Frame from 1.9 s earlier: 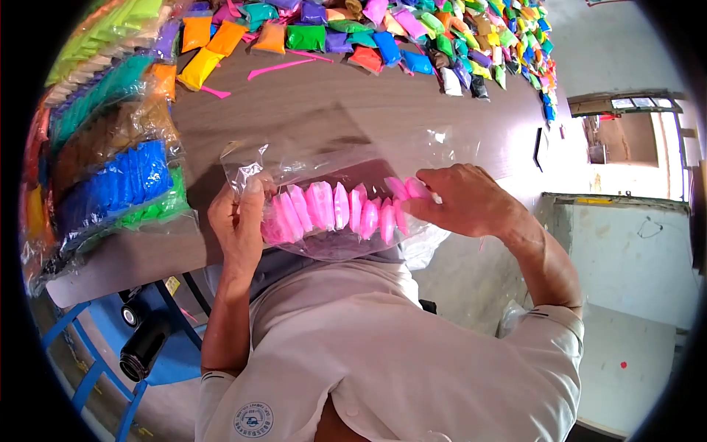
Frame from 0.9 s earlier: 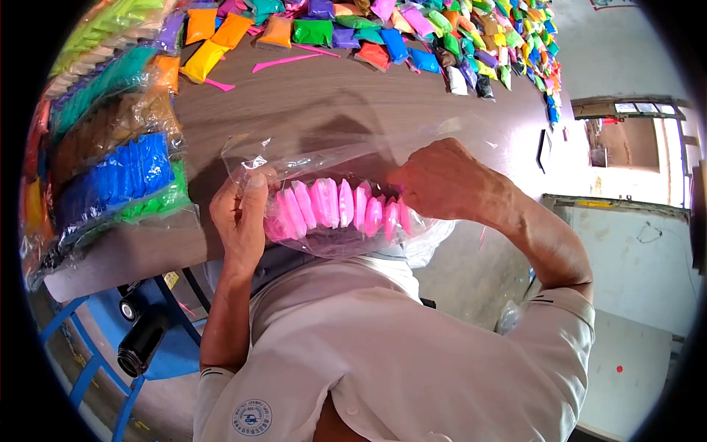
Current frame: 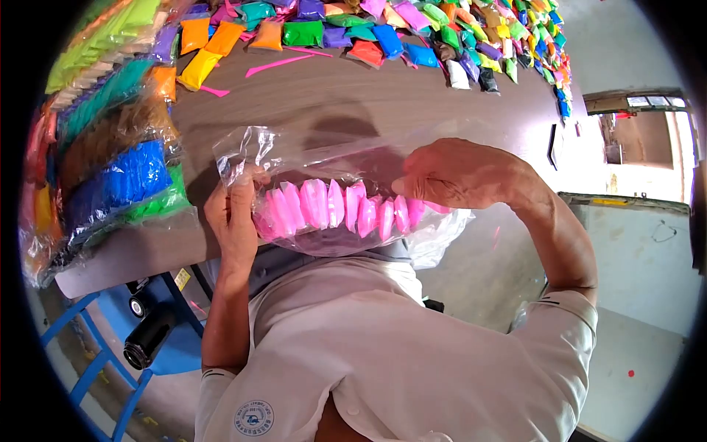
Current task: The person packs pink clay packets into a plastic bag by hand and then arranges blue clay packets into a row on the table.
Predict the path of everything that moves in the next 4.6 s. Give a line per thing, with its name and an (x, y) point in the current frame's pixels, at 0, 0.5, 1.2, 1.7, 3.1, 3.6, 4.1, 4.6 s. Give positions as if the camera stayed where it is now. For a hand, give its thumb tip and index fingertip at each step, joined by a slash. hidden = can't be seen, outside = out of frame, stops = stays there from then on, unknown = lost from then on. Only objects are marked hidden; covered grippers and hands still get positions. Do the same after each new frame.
clear plastic bag of pink clay packets: (335, 199) (338, 201) (340, 200) (340, 201) (338, 194) (338, 186) (338, 166) (337, 151)
handful of pink clay packets: (424, 204) (425, 205) (424, 205) (419, 208) (419, 193) (419, 187) hidden hidden
left hand: (246, 177)/(259, 174) (239, 175)/(260, 175) (238, 177)/(259, 175) (244, 176)/(261, 175) (230, 174)/(254, 173) (227, 159)/(249, 161) (229, 141)/(246, 147) (232, 135)/(246, 143)
right hand: (396, 186)/(438, 195) (402, 212)/(433, 196) (407, 182)/(428, 184) (407, 194)/(419, 184) (416, 216)/(414, 185) (427, 206)/(406, 169) (401, 132)/(398, 135) (389, 110)/(382, 113)

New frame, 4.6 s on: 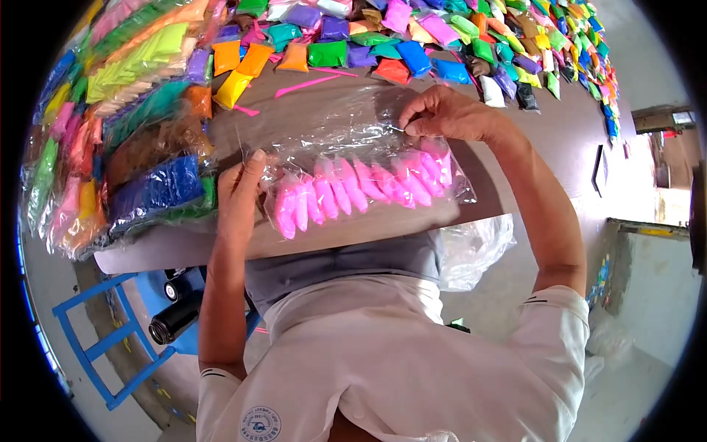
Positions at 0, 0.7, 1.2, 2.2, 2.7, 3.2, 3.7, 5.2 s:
clear plastic bag of pink clay packets: (356, 173) (365, 167) (355, 166) (340, 178) (346, 177) (341, 181) (347, 182) (354, 184)
left hand: (256, 155)/(272, 161) (259, 158)/(270, 159) (258, 167)/(270, 163) (270, 173)/(269, 167) (270, 172)/(270, 172) (265, 171)/(266, 174) (276, 177)/(271, 169) (275, 175)/(273, 179)
right hand: (409, 132)/(404, 135) (429, 173)/(427, 146) (413, 151)/(407, 128) (304, 177)/(306, 166) (319, 168)/(328, 158) (289, 184)/(285, 165) (314, 166)/(320, 141) (361, 185)/(355, 182)

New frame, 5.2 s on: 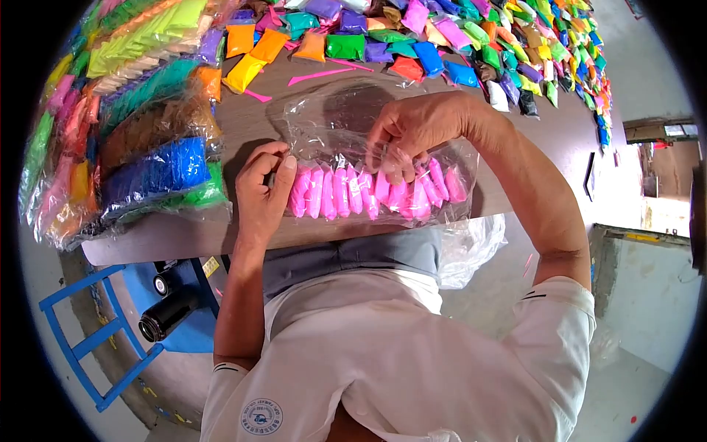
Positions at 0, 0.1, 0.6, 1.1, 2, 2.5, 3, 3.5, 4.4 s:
clear plastic bag of pink clay packets: (373, 175) (373, 175) (376, 175) (378, 178) (378, 181) (380, 180) (388, 183) (389, 186) (393, 187)
left hand: (291, 161)/(286, 166) (290, 160)/(285, 164) (294, 163)/(287, 153) (295, 164)/(288, 160) (293, 164)/(288, 157) (263, 163)/(265, 163) (287, 167)/(288, 166) (290, 163)/(291, 161) (292, 163)/(291, 165)
right hand: (384, 175)/(374, 173) (381, 179)/(381, 172) (391, 163)/(398, 153) (396, 173)/(395, 156) (414, 180)/(409, 172) (417, 173)/(414, 170) (433, 201)/(416, 186) (432, 209)/(415, 204) (445, 186)/(430, 181)

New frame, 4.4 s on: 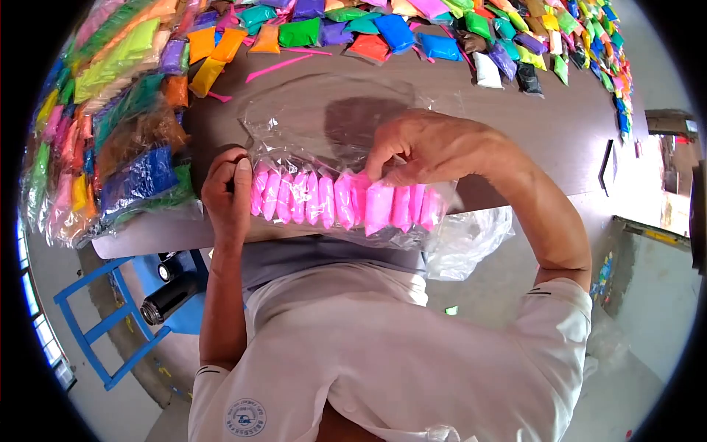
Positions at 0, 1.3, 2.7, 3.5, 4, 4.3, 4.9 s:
right hand: (399, 181)/(382, 175) (431, 188)/(426, 188) (449, 168)/(439, 165) (423, 189)/(432, 184) (427, 162)/(430, 164) (427, 159)/(416, 141) (410, 188)/(412, 176)

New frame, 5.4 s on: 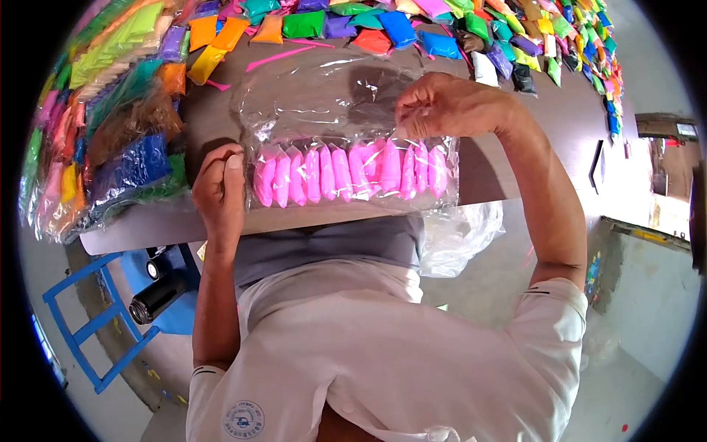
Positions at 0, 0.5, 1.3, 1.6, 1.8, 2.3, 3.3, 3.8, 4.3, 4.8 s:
clear plastic bag of pink clay packets: (347, 158) (364, 155) (359, 165) (351, 164) (349, 167) (349, 170) (352, 176) (348, 174) (340, 167) (333, 167)
left hand: (234, 158)/(239, 163) (346, 96)/(334, 88) (344, 114)/(315, 125) (337, 106)/(305, 125) (339, 100)/(307, 123) (332, 98)/(305, 123) (331, 101)/(300, 124) (320, 100)/(292, 126) (310, 102)/(283, 128) (296, 101)/(285, 103)
right hand: (395, 138)/(407, 135) (401, 129)/(412, 136) (410, 169)/(421, 163) (389, 153)/(395, 142) (370, 169)/(370, 155) (367, 172)/(367, 158) (412, 191)/(425, 177) (406, 169)/(427, 162) (405, 113)/(407, 102) (344, 187)/(350, 150)

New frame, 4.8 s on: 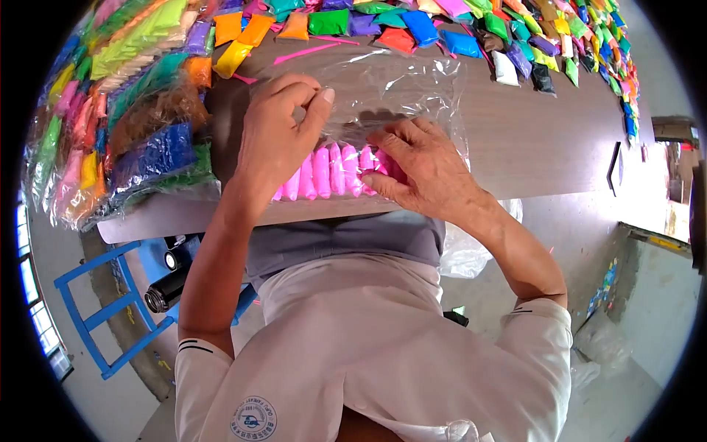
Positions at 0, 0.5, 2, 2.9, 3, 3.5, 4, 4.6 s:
clear plastic bag of pink clay packets: (360, 158) (354, 161) (348, 160) (343, 133) (341, 132) (335, 130) (336, 130) (350, 126)
left hand: (325, 93)/(314, 95) (338, 144)/(322, 151) (323, 151)/(312, 156) (311, 113)/(307, 101) (310, 111)/(309, 102) (272, 143)/(275, 132) (216, 107)/(237, 138) (259, 132)/(256, 168)
right hand: (371, 177)/(377, 142) (379, 161)/(389, 142) (366, 97)/(379, 64) (338, 132)/(334, 118) (340, 134)/(336, 122) (344, 139)/(333, 130) (330, 160)/(315, 142) (332, 167)/(305, 139)

